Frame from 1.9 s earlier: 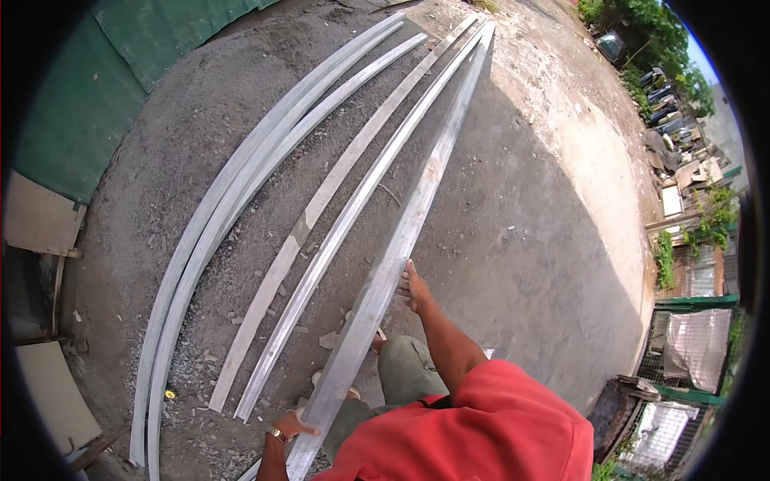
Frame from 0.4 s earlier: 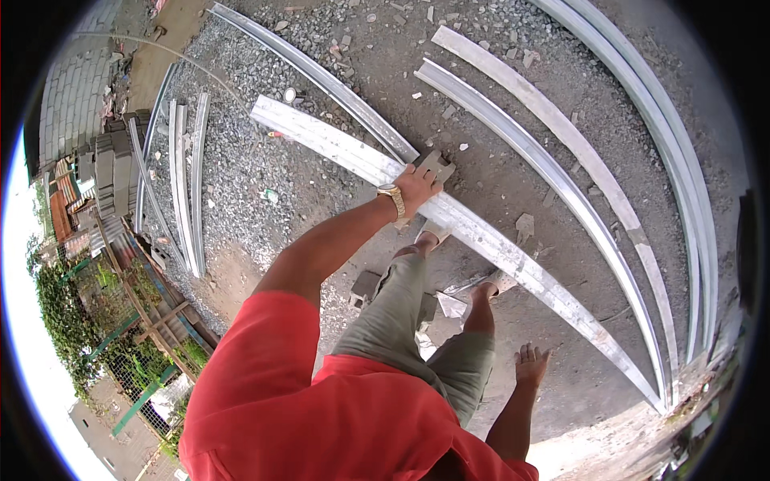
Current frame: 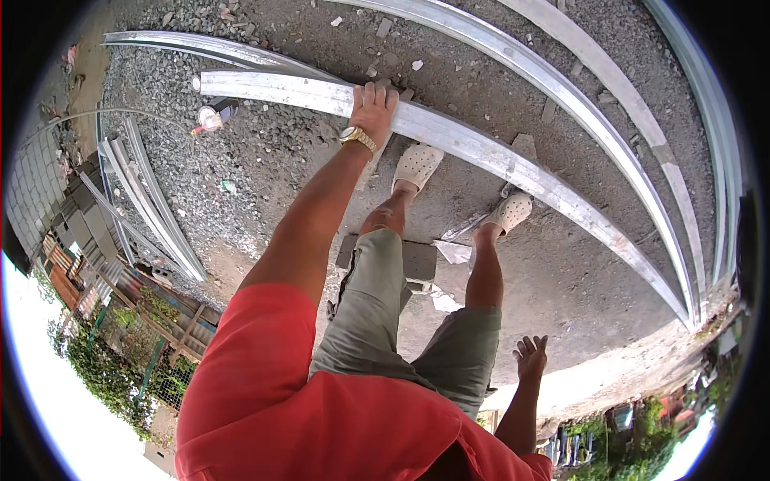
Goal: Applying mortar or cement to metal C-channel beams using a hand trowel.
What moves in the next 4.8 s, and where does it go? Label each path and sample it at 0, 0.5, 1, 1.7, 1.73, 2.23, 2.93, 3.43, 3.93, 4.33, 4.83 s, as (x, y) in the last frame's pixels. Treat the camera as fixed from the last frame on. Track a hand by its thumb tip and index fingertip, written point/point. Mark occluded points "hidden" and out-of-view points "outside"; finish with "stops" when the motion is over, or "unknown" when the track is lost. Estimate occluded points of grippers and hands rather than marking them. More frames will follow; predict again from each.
long stained metal C-channel beam: (505, 162) (527, 152) stops
pointed hand trowel: (455, 251) (455, 251) (455, 251) (455, 251) (455, 251) (455, 251) (499, 301) (491, 259) (564, 257) (537, 233) (517, 216)
left hand: (381, 117)/(391, 90) (325, 157)/(323, 119) (316, 369)/(322, 356) (285, 331)/(288, 321) (284, 325)/(287, 315) (256, 285)/(263, 271) (395, 81)/(411, 53) (339, 158)/(348, 123) (367, 192)/(381, 163) (302, 187)/(303, 150) (292, 190)/(290, 149)
right hand: (547, 338)/(535, 337) (512, 369)/(505, 364) (448, 362)/(454, 350) (366, 386)/(371, 378) (360, 386)/(365, 378) (481, 280)/(478, 281) (479, 285)/(487, 282) (482, 279)/(488, 280) (545, 273)/(551, 274) (522, 241)/(525, 247) (497, 228)/(511, 231)

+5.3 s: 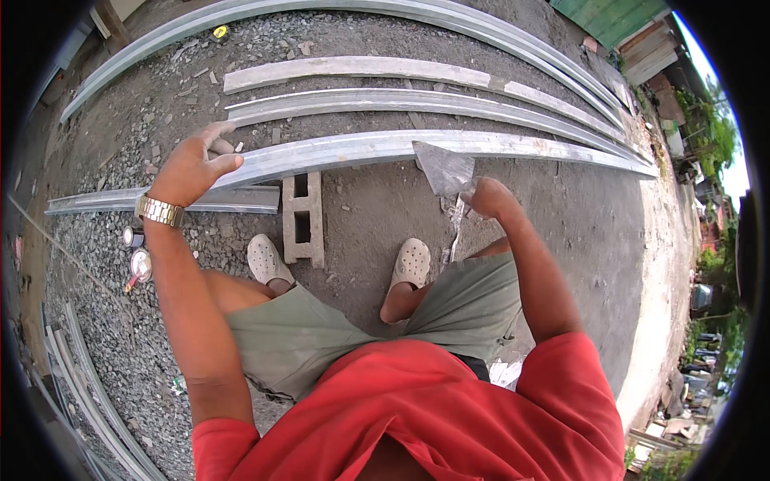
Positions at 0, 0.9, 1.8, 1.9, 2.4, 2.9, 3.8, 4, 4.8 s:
long stained metal C-channel beam: (421, 144) (421, 144) (421, 144) (421, 144) (421, 144) (421, 144) (417, 164) (422, 159) (422, 159)
pointed hand trowel: (450, 174) (459, 174) (441, 167) (385, 178) (471, 164) (443, 163) (431, 187) (335, 199) (364, 195)
left hand: (239, 161)/(234, 125) (244, 158)/(238, 130) (240, 155)/(232, 128) (242, 152)/(233, 125) (231, 163)/(224, 135) (246, 156)/(240, 125) (243, 200)/(243, 163) (220, 122)/(195, 80) (111, 148)/(105, 147)
right hand: (468, 193)/(482, 195) (462, 198)/(476, 199) (439, 195)/(452, 191) (404, 207)/(414, 202) (474, 191)/(480, 191) (451, 186)/(461, 191) (441, 217)/(446, 221) (356, 230)/(368, 224) (387, 228)/(398, 219)

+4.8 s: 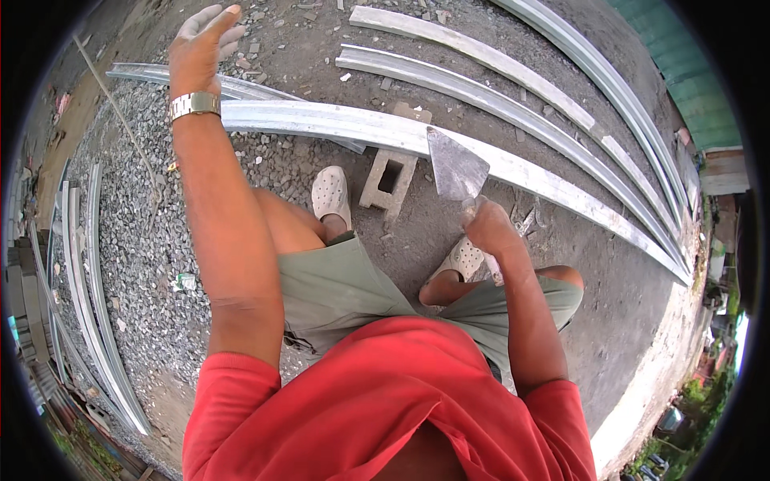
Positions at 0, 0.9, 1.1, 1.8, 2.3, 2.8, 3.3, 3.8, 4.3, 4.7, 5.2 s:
pointed hand trowel: (461, 174) (402, 146) (342, 141) (365, 132) (385, 140) (353, 143) (325, 130) (334, 123) (255, 130) (537, 195) (483, 188)
left hand: (232, 13)/(219, 13) (237, 13)/(224, 9) (231, 13)/(219, 10) (187, 24)/(178, 22) (186, 21)/(176, 23) (200, 12)/(189, 12) (181, 23)/(173, 24) (151, 36)/(148, 36) (129, 49)/(133, 48) (291, 3)/(282, 2) (376, 27)/(360, 15)
right hand: (470, 214)/(480, 210) (411, 181)/(424, 180) (360, 175)/(378, 171) (374, 166)/(389, 162) (405, 161)/(419, 166) (365, 171)/(383, 168) (342, 152)/(362, 153) (343, 144)/(364, 143) (287, 151)/(291, 151) (536, 217)/(543, 224) (479, 212)/(488, 227)

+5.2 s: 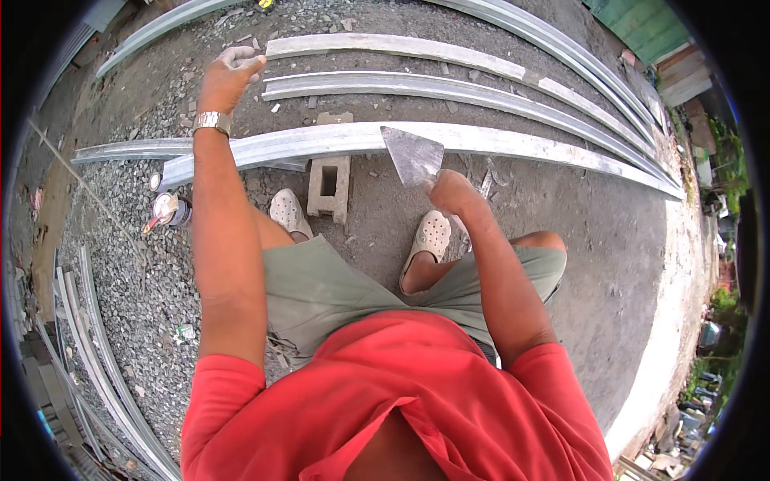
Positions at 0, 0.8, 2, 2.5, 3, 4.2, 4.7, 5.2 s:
long stained metal C-channel beam: (463, 138) (480, 141) (482, 143) (490, 146) (491, 148) (484, 146) (480, 145) (474, 144)
pointed hand trowel: (417, 162) (564, 195) (530, 176) (568, 202) (578, 193) (551, 179) (523, 173) (462, 158)
left hand: (266, 56)/(256, 51) (332, 162)/(326, 119) (329, 185)/(320, 130) stops
right hand: (420, 185)/(437, 197) (559, 214)/(565, 224) (538, 200)/(545, 203) (560, 215)/(564, 229) (569, 210)/(571, 218) (553, 205)/(559, 208) (540, 199)/(545, 200) (490, 184)/(496, 188)

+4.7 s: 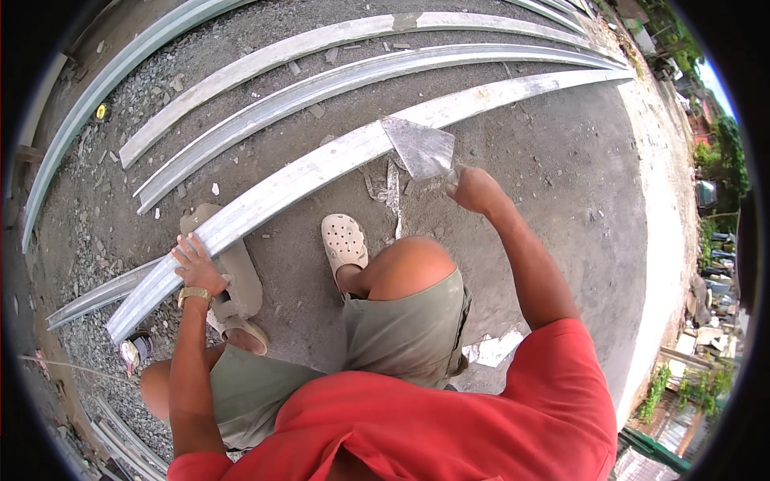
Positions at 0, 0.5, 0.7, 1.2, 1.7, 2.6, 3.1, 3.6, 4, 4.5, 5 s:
long stained metal C-channel beam: (363, 144) (356, 146) (366, 147) (337, 159) (333, 156) (333, 156) (362, 143) (391, 129) (389, 139) (388, 140) (382, 143)
pointed hand trowel: (428, 154) (335, 187) (412, 136) (372, 175) (295, 208) (213, 223) (453, 126) (467, 175) (507, 172) (537, 125) (499, 100)
left hand: (226, 282)/(189, 236) (229, 278)/(193, 233) (246, 274)/(222, 224) (231, 296)/(220, 253) (156, 287)/(139, 261) (132, 279)/(119, 258) (240, 228)/(227, 188) (257, 236)/(240, 185) (257, 236)/(244, 193) (247, 242)/(232, 198) (241, 250)/(225, 203)
right hand: (460, 178)/(469, 173) (380, 205)/(393, 199) (430, 170)/(440, 174) (408, 197)/(419, 188) (333, 218)/(340, 203) (236, 245)/(249, 225) (479, 212)/(493, 210) (463, 219)/(477, 218) (504, 191)/(510, 197) (520, 144)/(521, 150) (491, 126)/(493, 131)

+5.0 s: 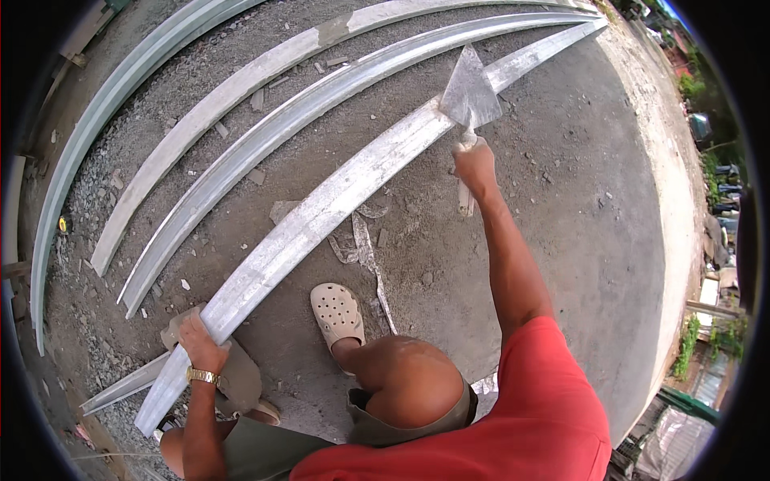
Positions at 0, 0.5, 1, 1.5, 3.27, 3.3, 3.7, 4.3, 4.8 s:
long stained metal C-channel beam: (339, 195) (339, 192) (346, 186) (340, 186) (341, 188) (343, 186) (344, 184) (354, 205) (348, 211)
pointed hand trowel: (469, 101) (471, 104) (429, 139) (462, 81) (525, 74) (525, 78) (435, 156) (474, 221) (484, 162)
left hand: (228, 344)/(196, 306) (226, 342)/(196, 307) (227, 334)/(199, 302) (226, 332)/(202, 300) (225, 331)/(202, 299) (226, 328)/(203, 296) (236, 325)/(211, 285) (251, 343)/(231, 307) (255, 337)/(232, 308)
right hand: (465, 138)/(471, 142) (466, 147)/(476, 148) (426, 190)/(437, 188) (464, 157)/(473, 158) (486, 117)/(490, 128) (487, 116)/(489, 128) (442, 222)/(441, 228) (465, 282)/(476, 282) (476, 210)/(480, 234)

